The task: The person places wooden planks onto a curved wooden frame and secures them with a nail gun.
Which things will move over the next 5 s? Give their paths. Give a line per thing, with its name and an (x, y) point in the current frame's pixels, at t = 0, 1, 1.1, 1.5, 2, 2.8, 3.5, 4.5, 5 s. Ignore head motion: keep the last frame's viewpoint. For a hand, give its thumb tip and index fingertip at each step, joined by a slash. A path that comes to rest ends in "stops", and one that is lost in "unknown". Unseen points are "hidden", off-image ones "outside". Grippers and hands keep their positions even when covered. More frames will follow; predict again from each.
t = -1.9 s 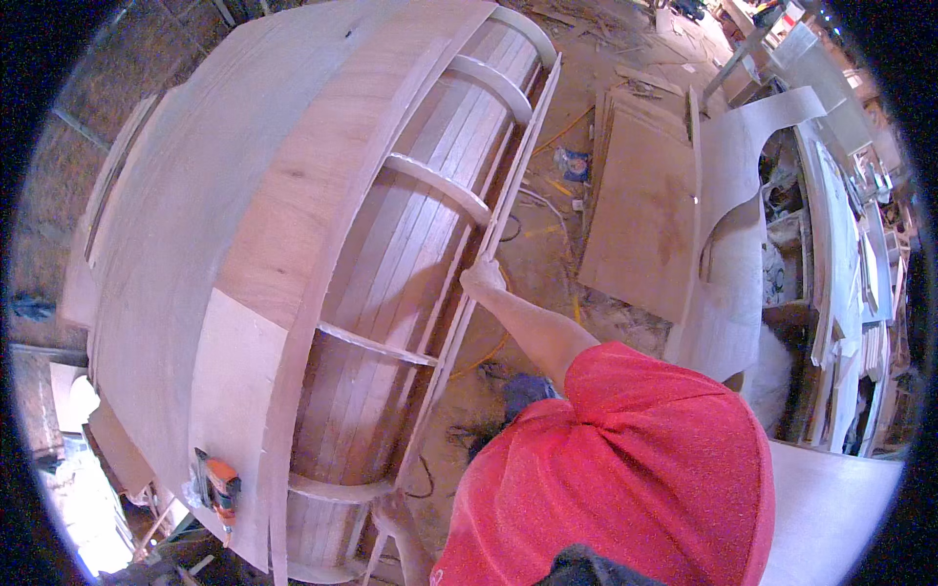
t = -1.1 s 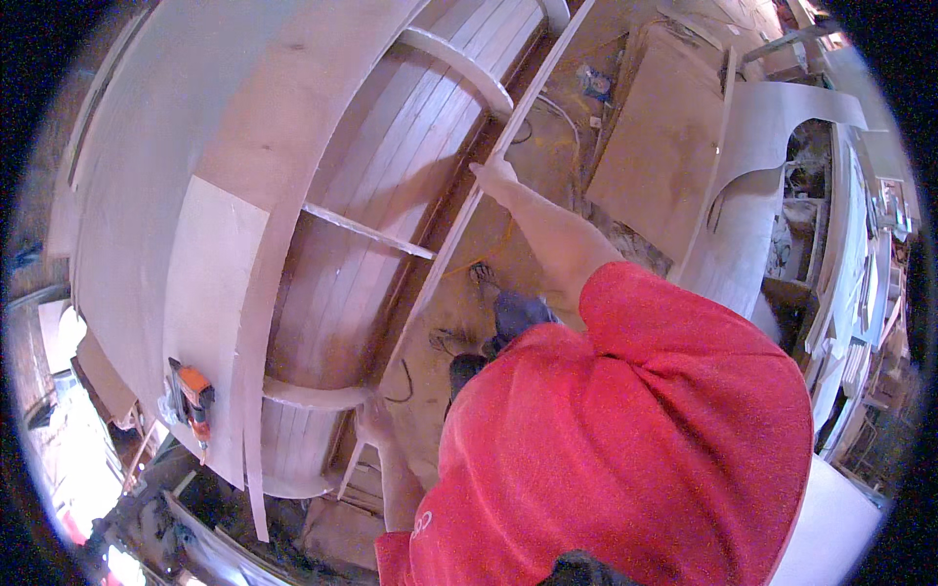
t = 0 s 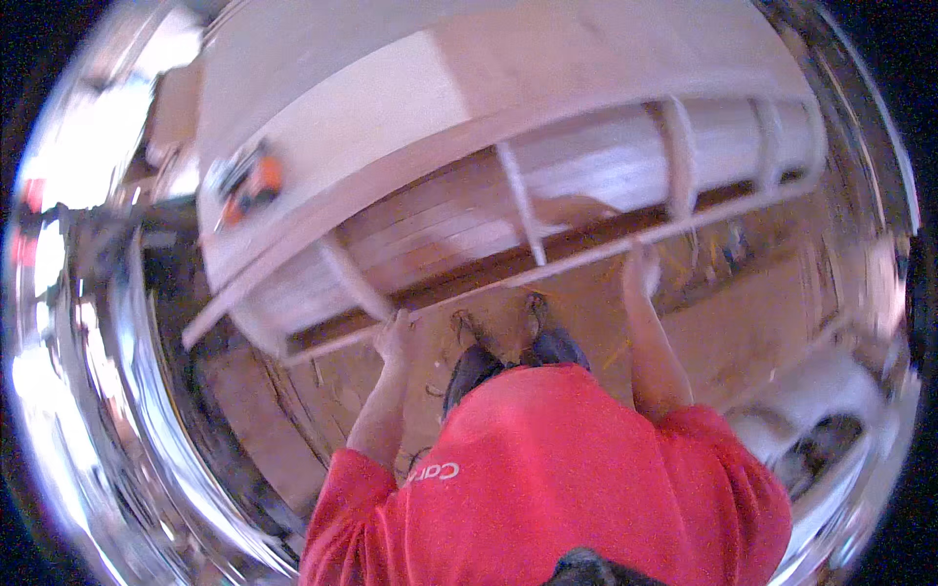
long thin wooden plank: (608, 249) (459, 300) stops
orange pneumatic nail gun with hose: (251, 183) (251, 183) (251, 183) (262, 178) (237, 201) (237, 201) (254, 173) (139, 387) (269, 427)
left hand: (415, 322)/(404, 319) (289, 379)/(286, 382) (278, 379)/(276, 382) (298, 415)/(299, 420) (275, 400)/(275, 404) (195, 276)/(194, 273) (257, 194)/(258, 182) (160, 386)/(152, 380) (286, 440)/(279, 436)
right hand: (633, 237)/(644, 241) (278, 229)/(283, 237) (263, 209)/(268, 216) (261, 175)/(271, 180) (256, 223)/(261, 228) (377, 330)/(382, 328) (489, 421)/(491, 419) (495, 402)/(503, 396) (501, 390)/(509, 388)

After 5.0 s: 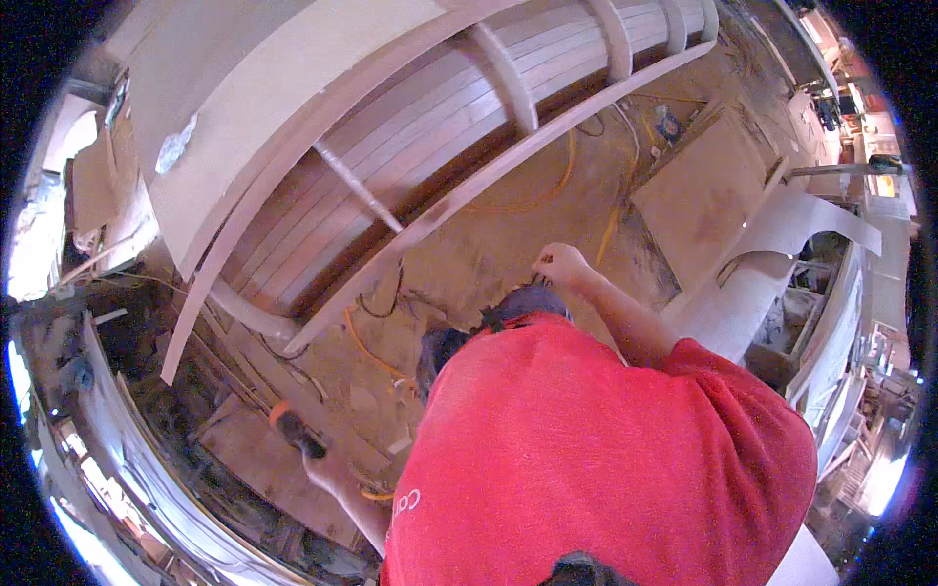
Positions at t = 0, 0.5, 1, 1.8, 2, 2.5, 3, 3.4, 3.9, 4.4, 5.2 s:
long thin wooden plank: (469, 188) (469, 188) (469, 188) (533, 128) (532, 134) (600, 98) (632, 77) (627, 77) (624, 78) (624, 79) (618, 88)
orange pneumatic nail gun with hose: (298, 432) (545, 202) (699, 106) (768, 92) (766, 92) (765, 101) (726, 61) (712, 55) stops
left hand: (323, 443)/(313, 443) (534, 235)/(515, 227) (672, 119)/(670, 112) (650, 75)/(640, 68) (662, 67)/(656, 60) (711, 45)/(709, 39) (703, 44)/(693, 36) (698, 47)/(690, 43) stops
right hand: (539, 267)/(543, 266) (622, 243)/(616, 247) (686, 108)/(674, 107) (768, 88)/(763, 92) (764, 88)/(762, 95) (760, 96)/(767, 105) (715, 58)/(713, 60) (699, 51)/(697, 52) stops

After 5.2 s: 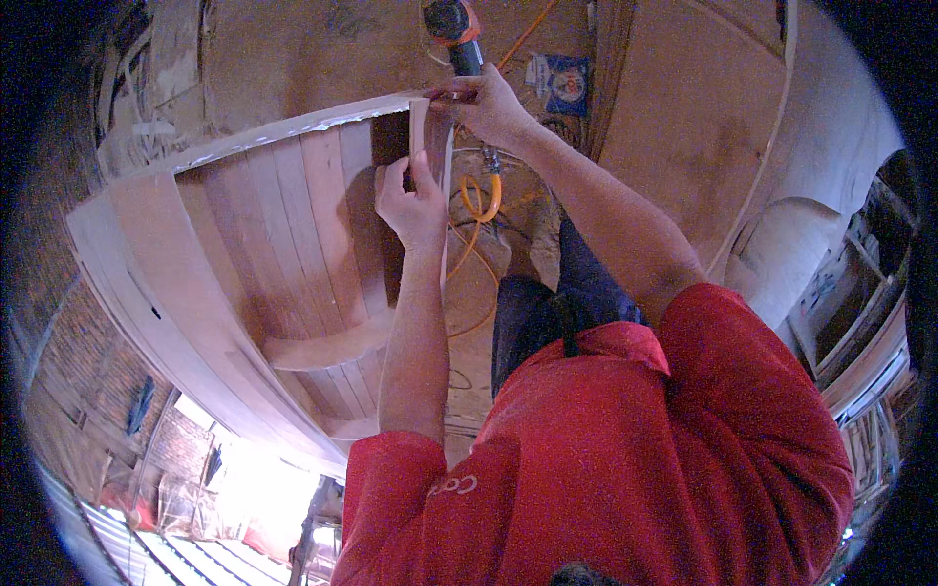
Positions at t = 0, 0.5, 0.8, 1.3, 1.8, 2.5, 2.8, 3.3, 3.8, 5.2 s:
long thin wooden plank: (441, 249) (444, 391) (448, 405) (447, 287) (446, 409) (449, 431) (449, 432) (446, 433) (445, 433) (429, 293)
orange pneumatic nail gun with hose: (465, 56) (474, 59) (467, 53) (462, 53) (463, 57) (579, 100) (528, 128) (504, 138) stops
left hand: (423, 154)/(415, 161) (419, 155)/(411, 162) (421, 156)/(413, 162) (421, 155)/(412, 162) (420, 155)/(410, 158) (417, 155)/(409, 157) (416, 155)/(409, 157) (417, 154)/(409, 157) (418, 153)/(409, 158) (407, 163)/(390, 166)
right hand: (434, 108)/(433, 91) (443, 112)/(443, 91) (435, 112)/(433, 92) (434, 112)/(434, 92) (435, 111)/(435, 92) (558, 104)/(570, 95) (506, 136)/(510, 118) (485, 148)/(485, 125) (487, 148)/(485, 124) (493, 150)/(490, 133)

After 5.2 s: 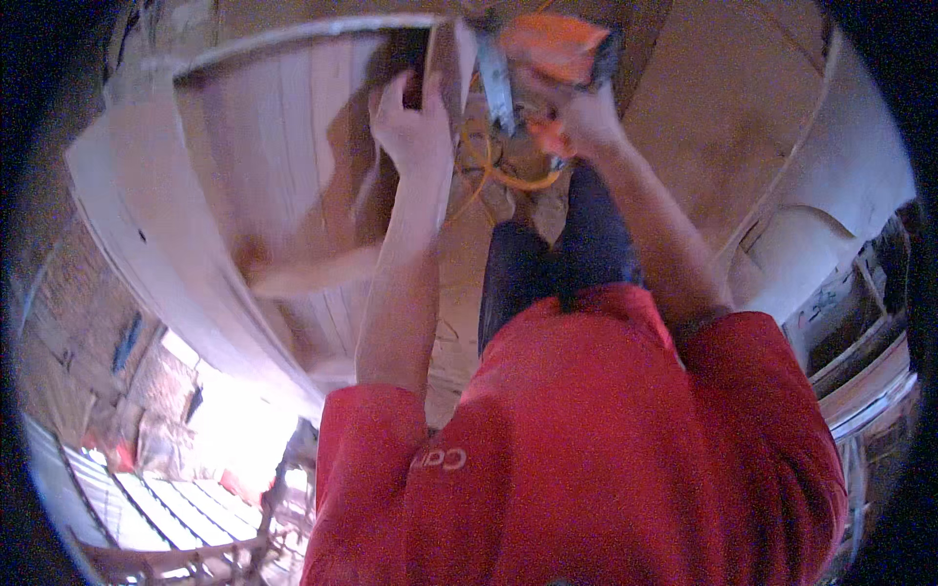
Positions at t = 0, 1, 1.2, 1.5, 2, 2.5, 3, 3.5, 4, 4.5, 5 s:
long thin wooden plank: (437, 220) (403, 393) (409, 394) (413, 392) (414, 393) (411, 393) (410, 394) (411, 393) (411, 393) (410, 391) (395, 389)
orange pneumatic nail gun with hose: (545, 73) (561, 268) (556, 271) (537, 241) (469, 246) (465, 244) (466, 243) (458, 248) (467, 243) (464, 241) (576, 239)
left hand: (434, 80)/(416, 81) (423, 230)/(409, 227) (425, 224)/(412, 222) (422, 222)/(405, 220) (421, 223)/(408, 223) (418, 224)/(405, 223) (417, 224)/(404, 224) (419, 221)/(405, 222) (419, 220)/(407, 223) (419, 215)/(405, 217) (416, 306)/(399, 301)
right hand: (530, 79)/(530, 62) (548, 263)/(557, 255) (538, 267)/(549, 255) (524, 249)/(535, 229) (456, 256)/(458, 233) (451, 252)/(457, 229) (457, 251)/(453, 230) (446, 260)/(450, 236) (454, 248)/(453, 232) (453, 249)/(453, 227) (569, 239)/(576, 226)

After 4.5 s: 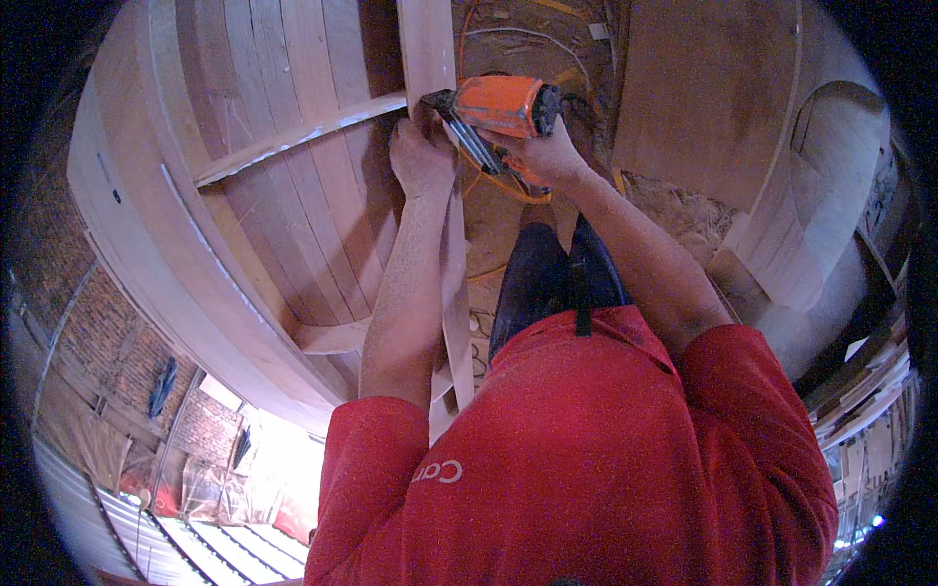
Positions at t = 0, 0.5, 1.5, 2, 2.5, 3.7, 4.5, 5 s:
long thin wooden plank: (460, 366) (437, 363) (474, 338) (470, 347) (475, 352) (477, 361) stops
orange pneumatic nail gun with hose: (500, 123) (636, 110) (646, 309) (623, 318) (583, 306) (509, 303) stops
left hand: (438, 119)/(422, 129) (451, 224)/(426, 223) (469, 287)/(462, 288) (465, 290)/(456, 293) (463, 290)/(454, 291) (465, 292)/(456, 295) (457, 299)/(455, 303) (458, 298)/(455, 299)
right hand: (488, 135)/(483, 108) (627, 111)/(630, 95) (634, 302)/(642, 302) (610, 319)/(620, 303) (573, 315)/(576, 297) (499, 311)/(497, 295) stops

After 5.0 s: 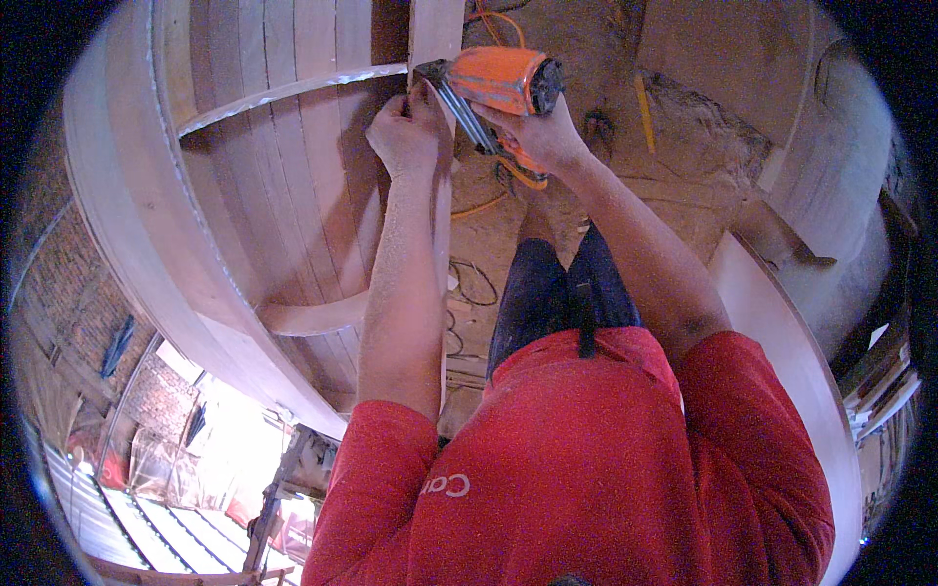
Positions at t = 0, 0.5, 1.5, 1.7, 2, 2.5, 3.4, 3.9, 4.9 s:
long thin wooden plank: (441, 227) (442, 228) (422, 160) (423, 186) (432, 194) (433, 183) (425, 222) (428, 229) (426, 232)
orange pneumatic nail gun with hose: (497, 100) (507, 98) (636, 138) (649, 159) (631, 241) (579, 296) (478, 300) (477, 293) (469, 301)
left hand: (422, 84)/(419, 104) (422, 83)/(415, 101) (450, 246)/(434, 249) (434, 320)/(422, 322) (436, 299)/(421, 294) (437, 280)/(428, 281) stops
right hand: (485, 107)/(479, 87) (486, 106)/(485, 84) (619, 139)/(628, 132) (635, 158)/(642, 145) (615, 231)/(625, 220) (562, 292)/(575, 278) (469, 305)/(465, 290) (468, 300)/(466, 286) (461, 310)/(459, 291)

